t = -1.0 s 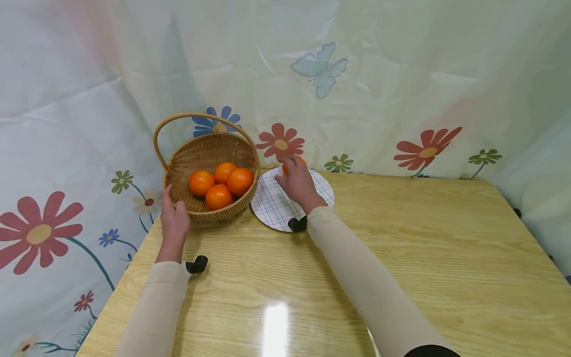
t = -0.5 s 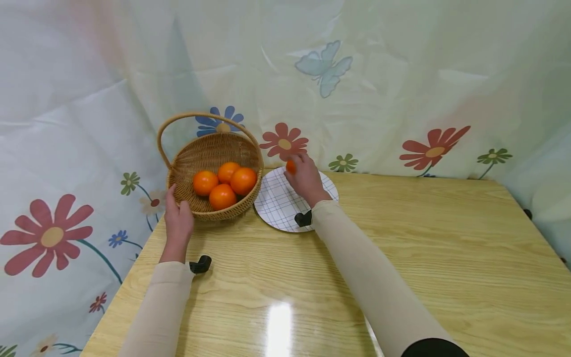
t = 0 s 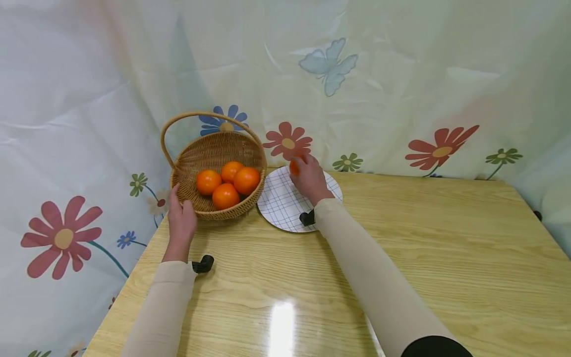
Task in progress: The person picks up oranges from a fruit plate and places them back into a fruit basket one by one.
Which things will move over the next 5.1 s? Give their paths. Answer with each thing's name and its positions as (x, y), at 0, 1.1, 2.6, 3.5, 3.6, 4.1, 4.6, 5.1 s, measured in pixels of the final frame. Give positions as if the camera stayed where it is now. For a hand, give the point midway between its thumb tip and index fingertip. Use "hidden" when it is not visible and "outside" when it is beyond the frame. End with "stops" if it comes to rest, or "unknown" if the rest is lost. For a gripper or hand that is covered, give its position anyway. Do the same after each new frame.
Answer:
orange: (300, 167) (303, 171) (288, 184) (270, 174) (265, 172) (248, 177) (234, 181) (228, 189)
right hand: (304, 167) (309, 172) (297, 184) (280, 176) (275, 175) (259, 180) (245, 186) (239, 191)

